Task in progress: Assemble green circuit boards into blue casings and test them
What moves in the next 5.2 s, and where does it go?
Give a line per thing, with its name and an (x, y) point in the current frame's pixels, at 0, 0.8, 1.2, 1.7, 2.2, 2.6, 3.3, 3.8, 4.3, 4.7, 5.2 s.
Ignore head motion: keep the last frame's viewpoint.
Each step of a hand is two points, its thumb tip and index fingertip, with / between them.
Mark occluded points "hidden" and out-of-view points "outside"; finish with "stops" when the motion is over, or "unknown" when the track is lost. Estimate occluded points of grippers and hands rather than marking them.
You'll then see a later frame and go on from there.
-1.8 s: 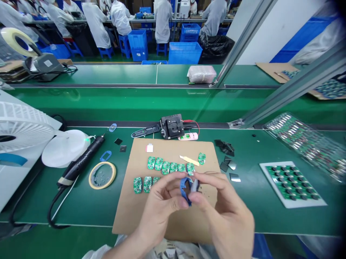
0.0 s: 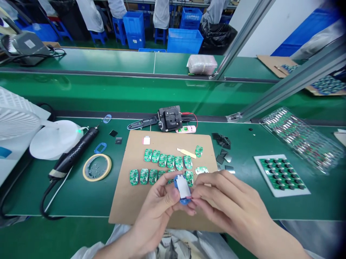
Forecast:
blue casing with screen: (182, 192) (178, 183) (179, 181) (176, 179) (178, 178) (179, 180) (180, 186) (180, 187) (181, 186) (175, 181) (186, 178)
white backlight panel: (183, 187) (178, 179) (177, 177) (177, 177) (176, 175) (178, 176) (179, 180) (180, 185) hidden hidden hidden
green circuit board: (201, 170) (201, 170) (201, 170) (201, 170) (202, 170) (205, 162) (188, 183) (186, 184) (186, 188) (177, 178) (183, 177)
small pink connector strip: (187, 198) (182, 188) (183, 185) (182, 183) (181, 182) (181, 185) hidden hidden hidden hidden hidden
left hand: (181, 185)/(184, 175) (177, 180)/(175, 170) (177, 180)/(173, 168) (177, 180)/(171, 170) (175, 176)/(175, 161) (173, 172)/(179, 161) (178, 180)/(182, 168) (179, 180)/(185, 170) (185, 194)/(188, 182) (177, 184)/(178, 172) (180, 184)/(178, 168)
right hand: (197, 195)/(195, 195) (194, 202)/(183, 189) (196, 202)/(194, 180) (193, 196)/(181, 185) (204, 171)/(205, 167) (209, 167)/(204, 164) (191, 197)/(186, 192) (194, 195)/(186, 193) (194, 200)/(184, 198) (183, 195)/(179, 184) (186, 184)/(185, 172)

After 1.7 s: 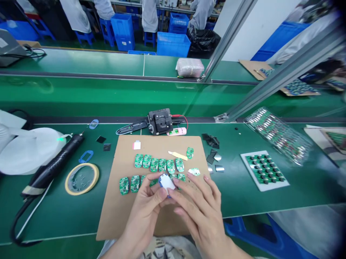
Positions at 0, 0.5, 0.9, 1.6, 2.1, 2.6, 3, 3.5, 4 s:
blue casing with screen: (167, 186) (169, 183) (169, 186) (170, 193) (171, 194) (171, 194) (165, 188) (176, 184) (175, 192)
white backlight panel: (167, 183) (167, 180) (168, 182) (169, 187) (170, 192) hidden hidden hidden hidden
green circuit board: (194, 172) (194, 172) (195, 165) (178, 190) (176, 190) (175, 195) (166, 185) (172, 184) (171, 191)
left hand: (167, 187)/(161, 176) (166, 182)/(166, 166) (163, 178)/(170, 166) (167, 187)/(172, 174) (169, 187)/(176, 175) (174, 203)/(179, 188) (166, 192)/(168, 178) (170, 191)/(168, 174) (184, 204)/(179, 176)
right hand: (183, 202)/(171, 192) (195, 173)/(196, 169) (199, 170)/(195, 167) (182, 203)/(175, 200) (185, 201)/(176, 200) (185, 207)/(174, 206) (174, 202)/(168, 192) (177, 190)/(174, 177) (184, 201)/(175, 189)

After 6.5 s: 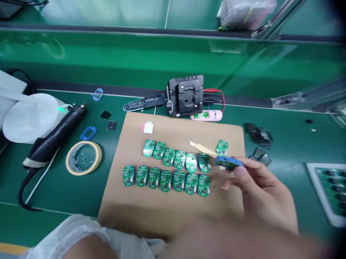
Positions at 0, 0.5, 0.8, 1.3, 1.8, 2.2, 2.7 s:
blue casing with screen: (230, 161) (206, 190) (212, 213) (215, 215) (213, 205) (207, 218) (207, 208)
green circuit board: (227, 165) (206, 196) (213, 204) (217, 206) (214, 204) (214, 219) (212, 209)
right hand: (236, 168)/(233, 162) (220, 195)/(212, 190) (223, 217)/(218, 189) (220, 213)/(217, 184) (226, 215)/(217, 197) (221, 238)/(198, 197) (227, 226)/(196, 199)

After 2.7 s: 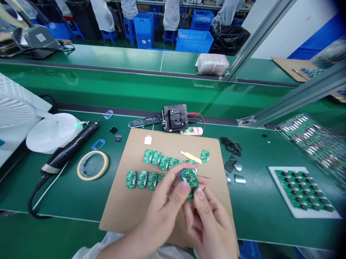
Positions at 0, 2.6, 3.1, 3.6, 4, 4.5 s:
blue casing with screen: (187, 181) (190, 167) (186, 184) (184, 186) (181, 183) (180, 176)
green circuit board: (190, 181) (191, 165) (187, 181) (184, 184) (181, 182) (180, 182)
right hand: (196, 185)/(183, 183) (194, 165)/(197, 185) (192, 175)/(196, 197) (188, 177)/(193, 194) (191, 175)/(192, 195) (191, 186)/(188, 176)

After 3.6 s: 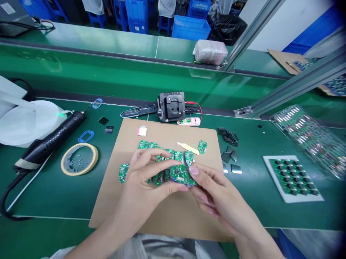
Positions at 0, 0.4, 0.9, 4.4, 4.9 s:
blue casing with screen: (183, 178) (180, 174) (179, 167) (176, 104) (176, 106)
left hand: (185, 183)/(183, 166) (180, 180)/(178, 164) (182, 177)/(177, 160) unknown
right hand: (188, 167)/(193, 186) (192, 165)/(192, 186) (191, 177)/(188, 166) (173, 112)/(171, 92) (182, 101)/(184, 84)

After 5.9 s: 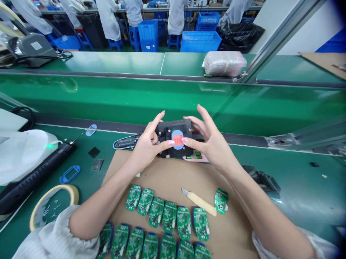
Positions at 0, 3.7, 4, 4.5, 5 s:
blue casing with screen: (177, 140) hidden outside outside outside
right hand: (182, 138)/(197, 106) outside outside outside outside

